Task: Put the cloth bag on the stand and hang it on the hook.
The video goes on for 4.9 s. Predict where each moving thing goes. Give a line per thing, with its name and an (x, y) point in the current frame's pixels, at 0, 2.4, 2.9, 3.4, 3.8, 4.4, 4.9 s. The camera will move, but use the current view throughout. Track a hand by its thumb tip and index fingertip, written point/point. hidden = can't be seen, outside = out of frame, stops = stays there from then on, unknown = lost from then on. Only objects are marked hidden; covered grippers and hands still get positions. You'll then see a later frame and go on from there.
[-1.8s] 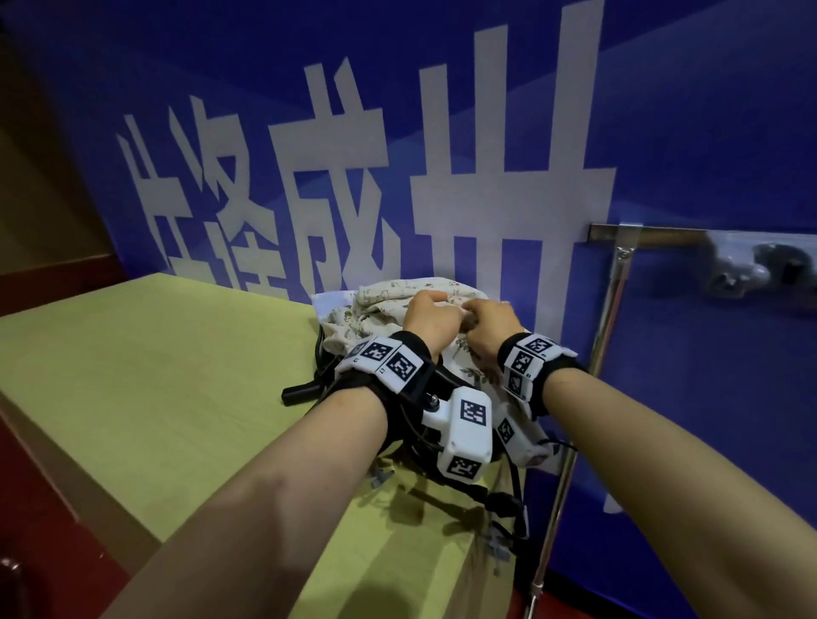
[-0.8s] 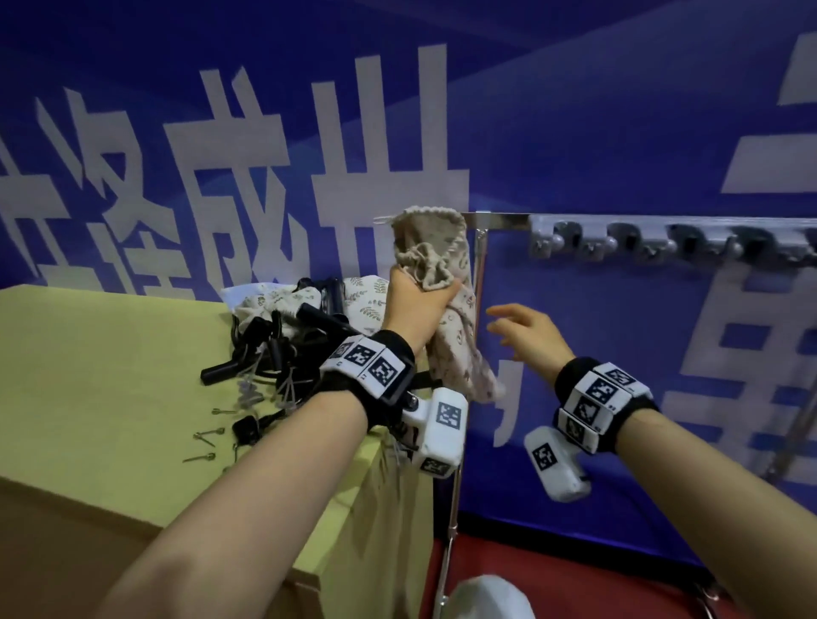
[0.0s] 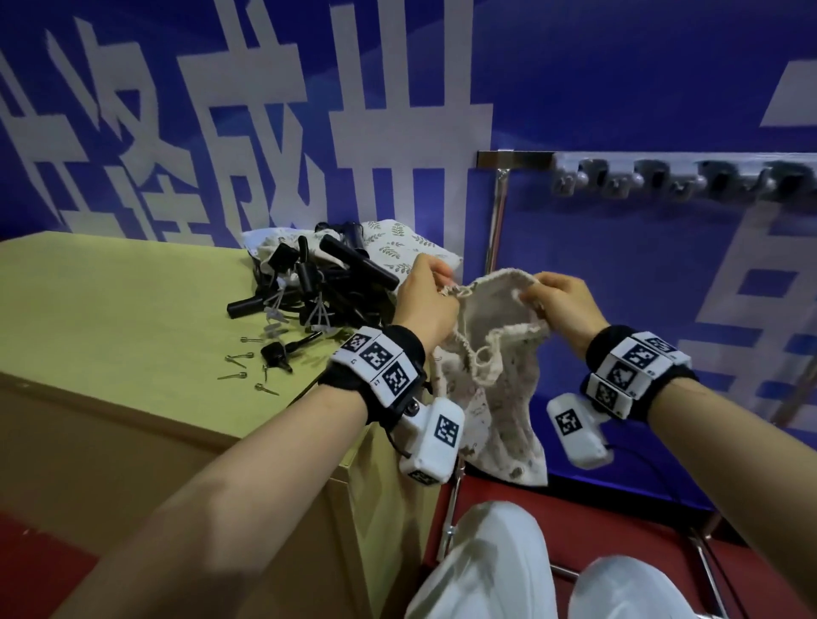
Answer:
animal-print cloth drawstring bag: (495, 376) hidden hidden (448, 415) (437, 403) (450, 407) (452, 426)
small metal inflation needle: (266, 389) (289, 386) (286, 347) hidden hidden hidden hidden
right hand: (523, 294)/(520, 298) (298, 380)/(299, 371) (293, 352)/(298, 360) (407, 314)/(411, 318) (437, 352)/(448, 359) (433, 319)/(434, 330) (351, 285)/(349, 266)

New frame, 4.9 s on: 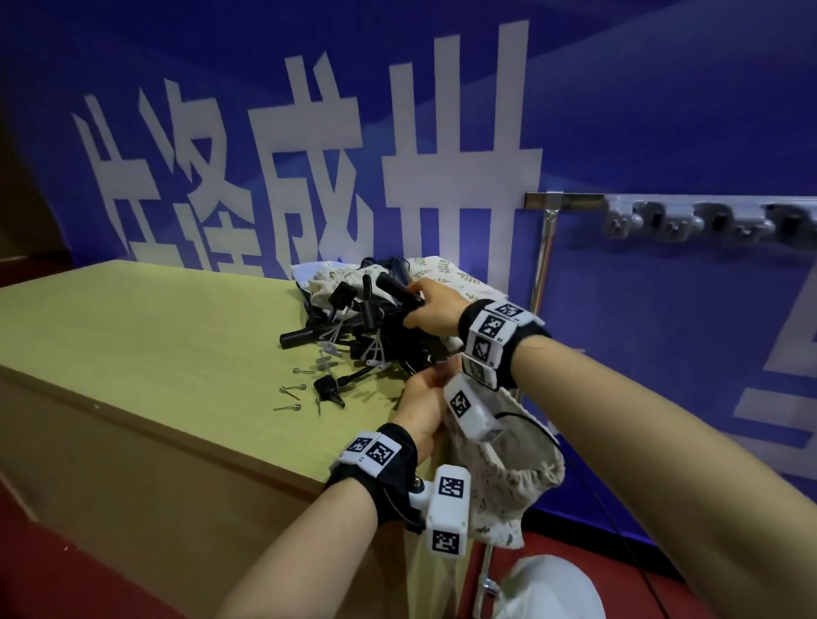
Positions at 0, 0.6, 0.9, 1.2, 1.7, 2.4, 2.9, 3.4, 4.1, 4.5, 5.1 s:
animal-print cloth drawstring bag: (508, 472) (503, 468) (497, 456) (491, 455) (505, 454) (496, 464) (510, 459) (524, 450) (504, 441) (521, 421) (527, 431)
black T-handle hand pump: (396, 287) (401, 280) (443, 243) (512, 215) (578, 232) (574, 268) (558, 289) (514, 301) (510, 297) (479, 301) (476, 304)
left hand: (463, 378)/(472, 370) (453, 382)/(468, 366) (454, 400)/(463, 365) (453, 395)/(462, 361) (469, 379)/(488, 367) (455, 403)/(479, 357) (546, 390)/(518, 358) (526, 362)/(515, 358) (532, 356)/(521, 360) (517, 345)/(516, 341) (517, 349)/(506, 342)
right hand: (405, 322)/(403, 303) (409, 304)/(413, 302) (462, 240)/(455, 231) (560, 189)/(549, 195) (683, 108)/(669, 143) (690, 126)/(678, 158) (613, 179)/(607, 207) (611, 252)/(593, 275) (502, 403)/(510, 415) (528, 401)/(534, 410) (555, 400)/(556, 407)

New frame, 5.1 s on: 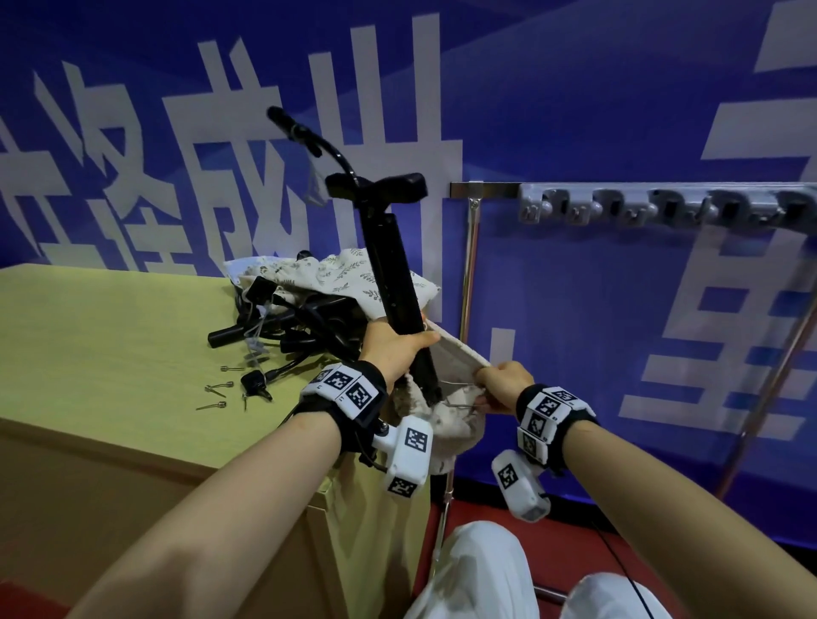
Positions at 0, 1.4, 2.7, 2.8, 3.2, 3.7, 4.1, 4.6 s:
animal-print cloth drawstring bag: (451, 408) (453, 415) (442, 445) (442, 445) (447, 440) (452, 437) (451, 422) (459, 470)
black T-handle hand pump: (398, 291) (437, 349) (438, 356) (440, 357) (451, 347) (464, 344) (461, 333) (459, 405)
left hand: (435, 332)/(426, 326) (419, 331)/(408, 320) (391, 305)/(396, 312) (392, 304)/(400, 313) (389, 291)/(398, 305) (348, 292)/(362, 308) (305, 293)/(317, 294) (410, 297)/(430, 293)
right hand: (478, 378)/(479, 384) (497, 340)/(489, 347) (450, 353)/(456, 365) (456, 353)/(461, 367) (492, 325)/(485, 337) (556, 332)/(552, 338) (599, 350)/(598, 346) (484, 288)/(473, 293)

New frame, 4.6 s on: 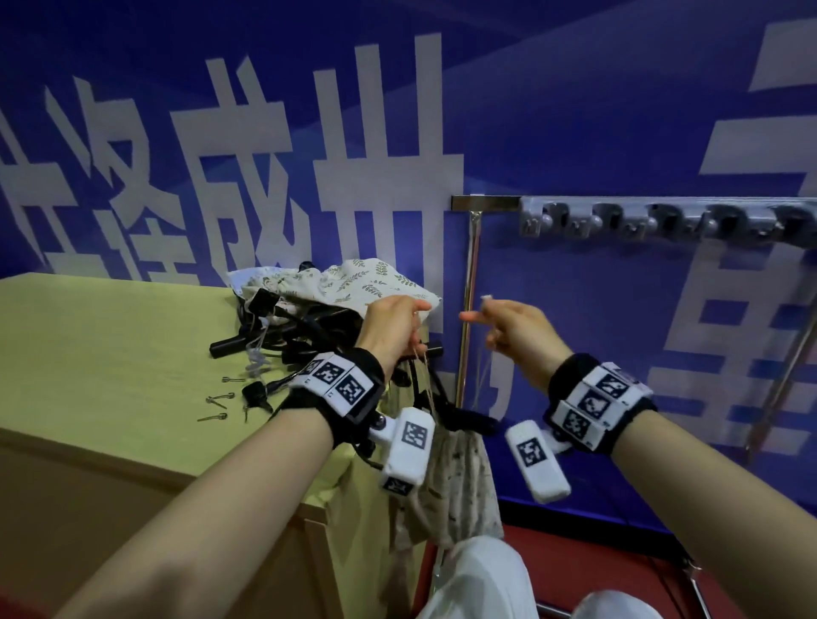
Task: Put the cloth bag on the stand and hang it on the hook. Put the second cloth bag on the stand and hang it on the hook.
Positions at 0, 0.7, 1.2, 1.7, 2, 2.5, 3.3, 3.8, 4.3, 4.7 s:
animal-print cloth drawstring bag: (460, 485) (483, 475) (529, 444) (578, 473) (534, 410) (519, 346) (495, 365) (495, 381) stops
leaf-print cloth drawstring bag: (368, 285) (368, 285) (368, 285) (368, 285) (368, 285) (368, 285) (376, 277) (372, 269) (396, 280) (436, 332)
black T-handle hand pump: (460, 419) (473, 398) (505, 341) (559, 380) (535, 354) (521, 307) (511, 325) stops
left hand: (411, 310)/(431, 306) (479, 262)/(502, 253) (425, 317)/(434, 310) (422, 351)/(437, 343) (439, 321)/(454, 322) (419, 324)/(437, 321) (398, 319)/(376, 309) (401, 297)/(399, 282) (360, 275)/(380, 280) (371, 289)/(396, 299)
right hand: (485, 301)/(474, 306) (471, 279)/(468, 268) (560, 205)/(561, 185) (574, 254)/(585, 241) (567, 231)/(565, 243) (530, 221)/(522, 229) (528, 217)/(540, 201) (415, 284)/(411, 314) (448, 291)/(429, 276) (513, 358)/(503, 359)

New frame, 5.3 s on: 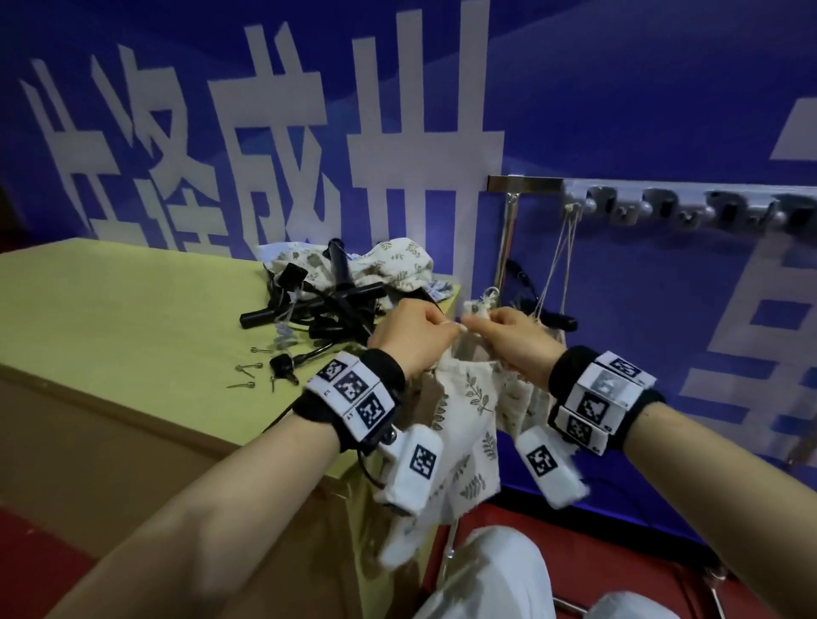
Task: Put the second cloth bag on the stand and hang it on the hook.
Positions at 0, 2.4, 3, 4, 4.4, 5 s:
leaf-print cloth drawstring bag: (457, 434) (411, 500) (404, 474) (416, 456) (428, 465) (421, 458)
small metal inflation needle: (272, 383) (309, 335) hidden hidden hidden hidden
left hand: (461, 324)/(451, 338) (365, 385)/(379, 382) (390, 354)/(390, 366) (396, 355)/(394, 364) (384, 360)/(390, 366) (373, 356)/(383, 357)
right hand: (459, 317)/(477, 333) (310, 321)/(309, 328) (395, 383)/(402, 388) (425, 323)/(426, 337) (348, 301)/(351, 281) (366, 303)/(359, 294)

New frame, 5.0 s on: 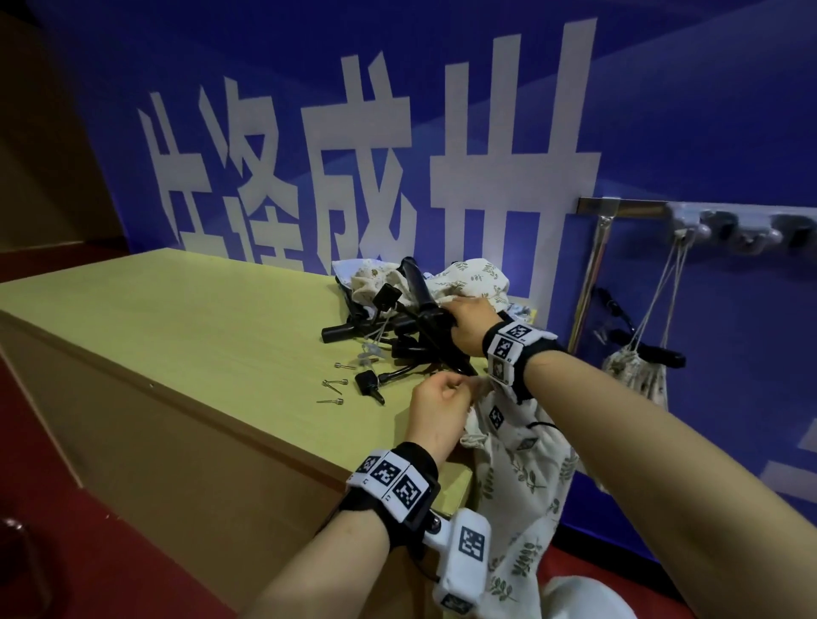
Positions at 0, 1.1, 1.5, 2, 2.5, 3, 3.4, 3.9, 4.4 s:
leaf-print cloth drawstring bag: (521, 498) (521, 491) (522, 498) (522, 512) (580, 502) (584, 444) (576, 470) (642, 471) (645, 495)
black T-handle hand pump: (421, 294) (559, 219) (657, 295) (612, 359) (649, 355) (788, 385) (737, 427) (690, 405) (669, 410)
left hand: (469, 382)/(479, 384) (480, 380)/(479, 400) (483, 384)/(486, 392) (488, 389)/(488, 374) (588, 383)/(594, 395) (559, 336)/(554, 352) (582, 343)/(577, 362) (642, 339)/(645, 355) (635, 336)/(652, 343)
right hand: (454, 325)/(445, 316) (641, 238)/(632, 262) outside (798, 332)/(782, 389) outside outside outside (707, 387)/(733, 433) (741, 402)/(701, 407)

